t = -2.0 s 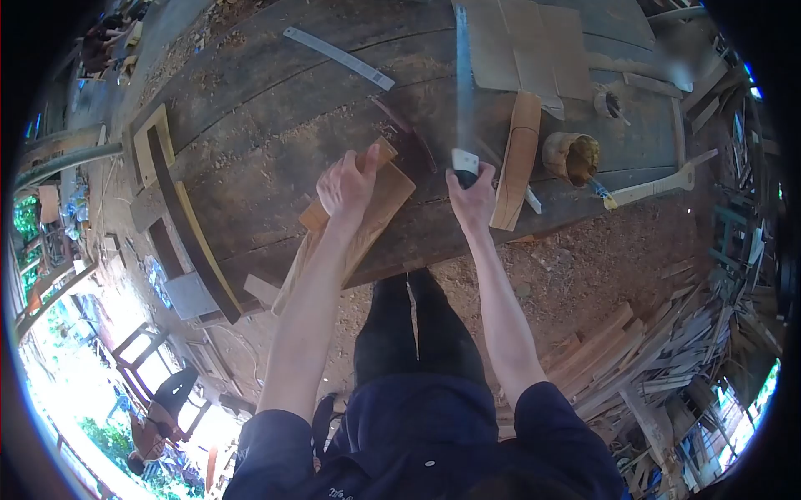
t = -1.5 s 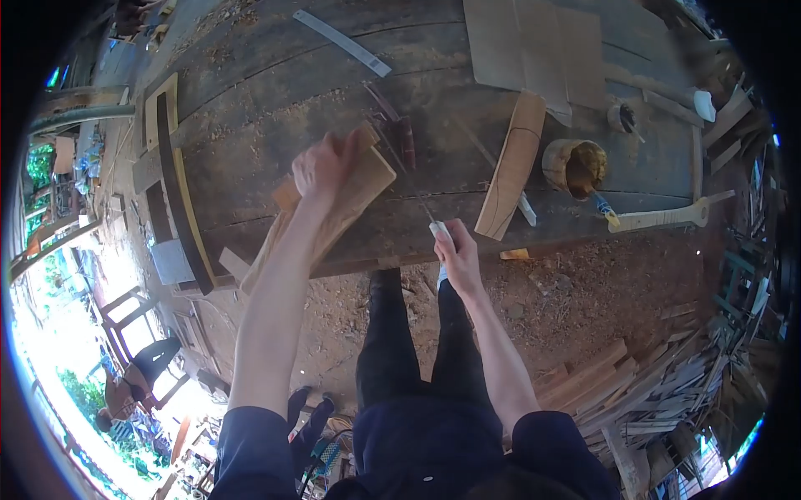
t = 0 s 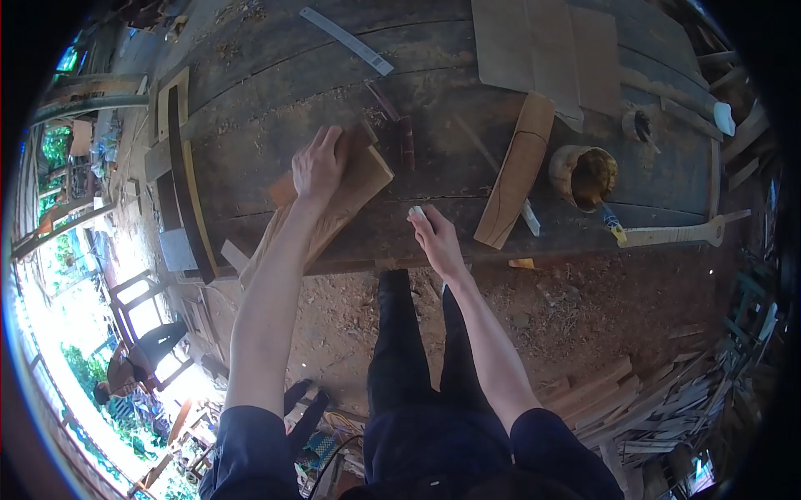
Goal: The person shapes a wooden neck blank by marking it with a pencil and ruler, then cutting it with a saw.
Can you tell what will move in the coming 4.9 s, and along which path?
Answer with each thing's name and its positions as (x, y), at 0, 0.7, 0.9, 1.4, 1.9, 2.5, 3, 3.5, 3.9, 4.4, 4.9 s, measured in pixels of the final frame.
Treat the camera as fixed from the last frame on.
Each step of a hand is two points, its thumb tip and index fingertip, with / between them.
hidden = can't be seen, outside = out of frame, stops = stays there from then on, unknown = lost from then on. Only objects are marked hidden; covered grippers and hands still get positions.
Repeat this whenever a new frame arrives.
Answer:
hand saw with white and black handle: (383, 157) (383, 157) (383, 156) (389, 173) (380, 156) (400, 183) (406, 198) (381, 153) (417, 215) (425, 206) (374, 144)
left hand: (349, 137)/(339, 136) (359, 151)/(343, 133) (356, 152)/(341, 132) (357, 147)/(344, 128) (355, 150)/(343, 127) (358, 152)/(347, 128) (359, 146)/(344, 125) stops
right hand: (413, 212)/(411, 223) (413, 211)/(411, 223) (412, 212)/(411, 221) (418, 227)/(417, 235) (410, 210)/(411, 223) (427, 234)/(425, 245) (434, 252)/(431, 263) (411, 205)/(413, 215) (451, 272)/(446, 279) (463, 259)/(461, 269) (407, 196)/(409, 212)

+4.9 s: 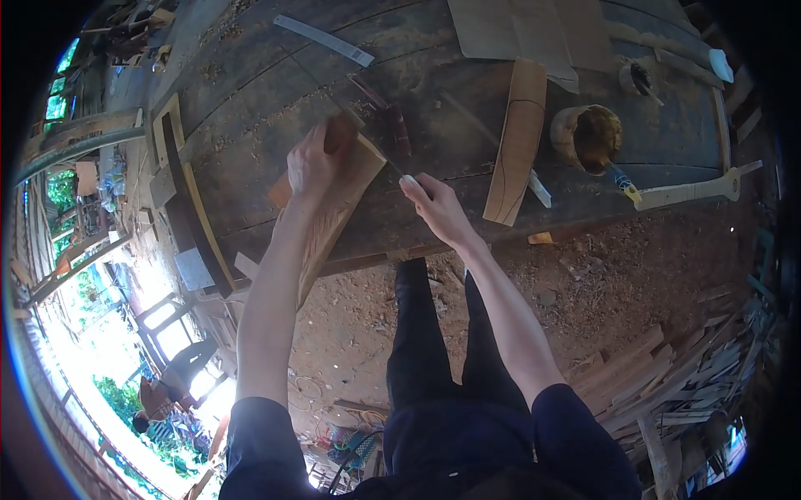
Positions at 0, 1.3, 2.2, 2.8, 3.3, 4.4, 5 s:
hand saw with white and black handle: (363, 135) (417, 195) (351, 124) (424, 206) (371, 142) (432, 212) (397, 170)
right hand: (403, 183)/(410, 199) (456, 250)/(457, 253) (380, 170)/(390, 182) (465, 266)/(467, 271) (409, 193)/(417, 205) (471, 266)/(472, 268) (436, 223)/(437, 230)

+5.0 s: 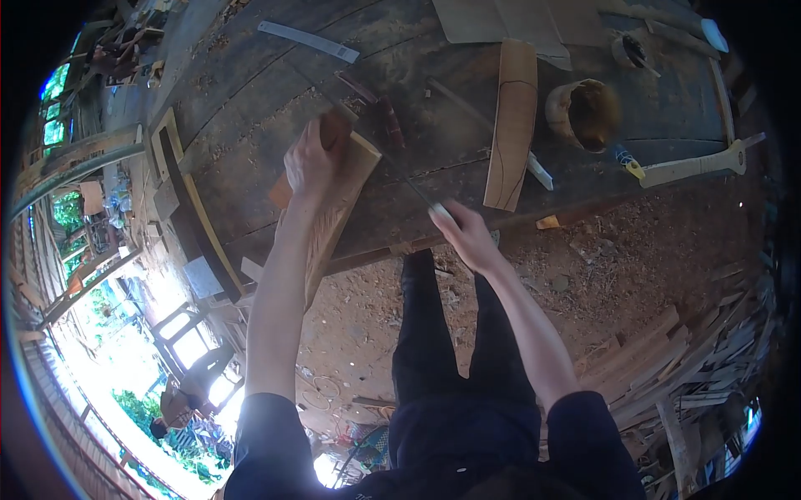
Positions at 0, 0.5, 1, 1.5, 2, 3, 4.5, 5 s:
hand saw with white and black handle: (389, 162) (411, 171) (384, 150) (347, 115) (434, 207) (343, 113) (387, 158) (441, 148)
right hand: (432, 214)/(436, 220) (457, 218)/(459, 229) (425, 198)/(429, 206) (384, 157)/(391, 172) (474, 259)/(477, 262) (377, 150)/(389, 169) (426, 202)/(432, 218) (469, 209)/(469, 216)

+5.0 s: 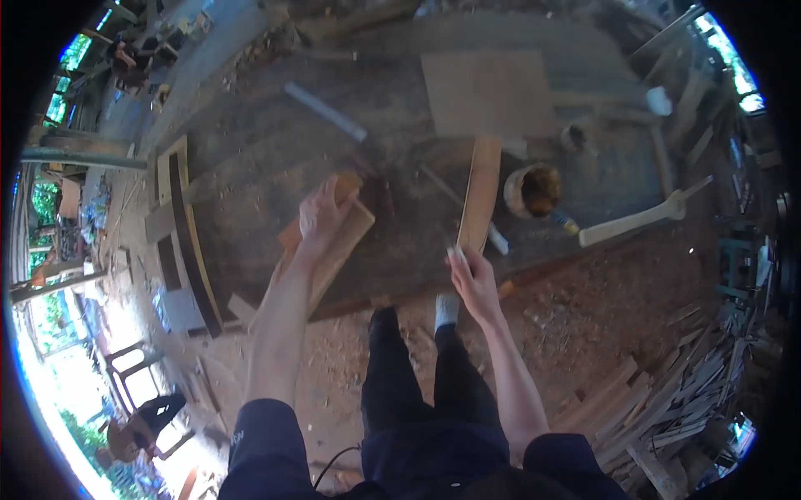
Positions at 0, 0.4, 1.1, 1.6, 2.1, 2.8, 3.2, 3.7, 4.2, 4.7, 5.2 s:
hand saw with white and black handle: (432, 212) (452, 237) (382, 226) (383, 174) (340, 87) (348, 211) (372, 212) (355, 184) (339, 187) (353, 202) (343, 199)
small rectangular wooden neck blank: (320, 210) (316, 214) (272, 289) (267, 267) (268, 262) (251, 278) (232, 298) (239, 306) (258, 345) (254, 338) (238, 315)
left hand: (355, 193)/(334, 176) (353, 198)/(332, 178) (289, 276)/(273, 270) (285, 257)/(269, 247) (295, 263)/(270, 243) (274, 274)/(255, 255) (245, 293)/(257, 270) (249, 292)/(238, 286) (253, 311)/(250, 312) (251, 306)/(244, 307) (237, 278)/(227, 279)
right hand: (450, 255)/(448, 263) (466, 319)/(490, 322) (364, 319)/(409, 348) (235, 380)/(342, 298) (199, 178)/(326, 181) (337, 290)/(390, 309) (359, 294)/(397, 300) (334, 243)/(348, 224) (315, 249)/(322, 236) (342, 245)/(352, 225) (328, 235)/(339, 218)

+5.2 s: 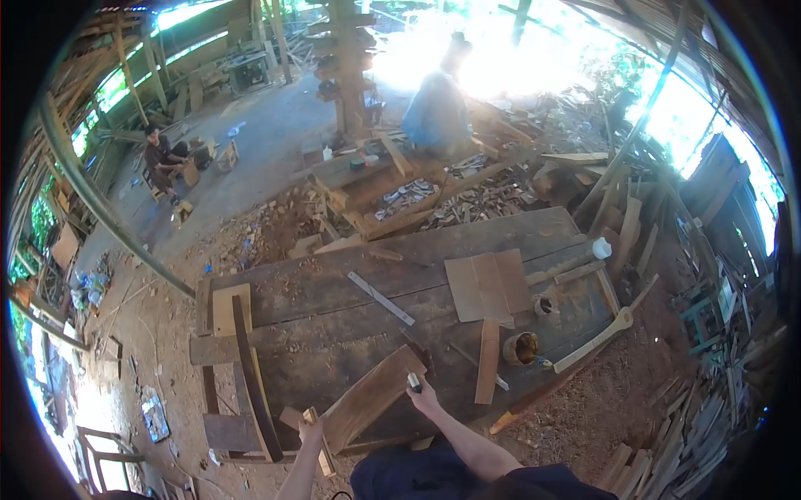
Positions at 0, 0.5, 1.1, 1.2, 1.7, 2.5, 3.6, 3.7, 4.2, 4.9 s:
hand saw with white and black handle: (408, 365) (460, 367) (454, 355) (456, 350) (455, 342) stops
small rectangular wooden neck blank: (318, 442) (319, 438) (318, 438) (322, 426) (427, 438) (490, 430) (435, 397) (430, 393) (420, 376) (378, 365)
left hand: (324, 415)/(303, 415) (328, 413)/(302, 411) (334, 418)/(303, 413) (339, 420)/(308, 413) (457, 440)/(451, 421) (467, 427)/(453, 417) (405, 394)/(409, 398) (402, 390)/(405, 393) (385, 379)/(380, 374) (365, 380)/(354, 367)
right hand: (406, 387)/(411, 377) (463, 392)/(474, 386) (454, 394)/(468, 381) (457, 395)/(470, 382) (463, 423)/(457, 416) (518, 433)/(520, 425) (463, 393)/(464, 386) (461, 389)/(463, 382) (456, 359)/(454, 356) (407, 339)/(407, 338)

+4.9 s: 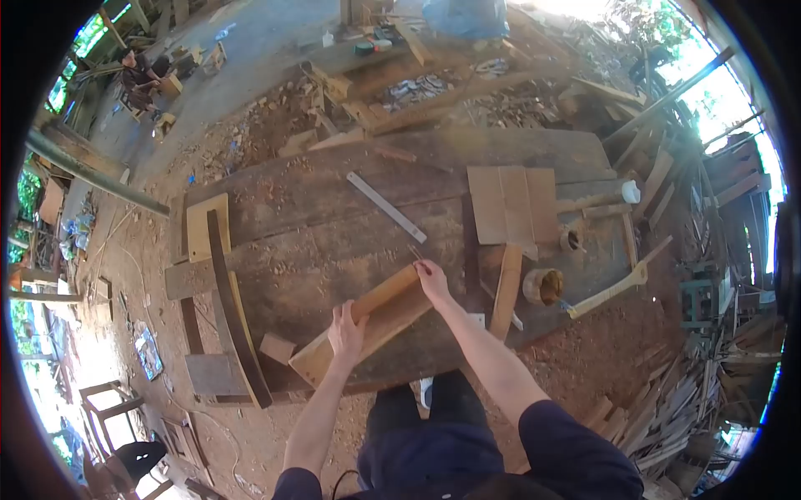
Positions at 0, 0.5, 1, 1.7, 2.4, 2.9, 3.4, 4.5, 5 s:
small rectangular wooden neck blank: (382, 294) (395, 292) stops
left hand: (365, 315)/(351, 298) (377, 314)/(365, 296) (383, 318)/(372, 299) (387, 316)/(377, 298) (385, 316)/(369, 300) (379, 310)/(364, 315) (376, 309)/(360, 314) (367, 315)/(363, 316) (368, 315)/(361, 316)
right hand: (418, 262)/(417, 259) (433, 271)/(431, 271) (438, 272)/(436, 268) (438, 272)/(432, 270) (429, 271)/(427, 267) (430, 271)/(432, 264) (430, 269)/(431, 272) stops

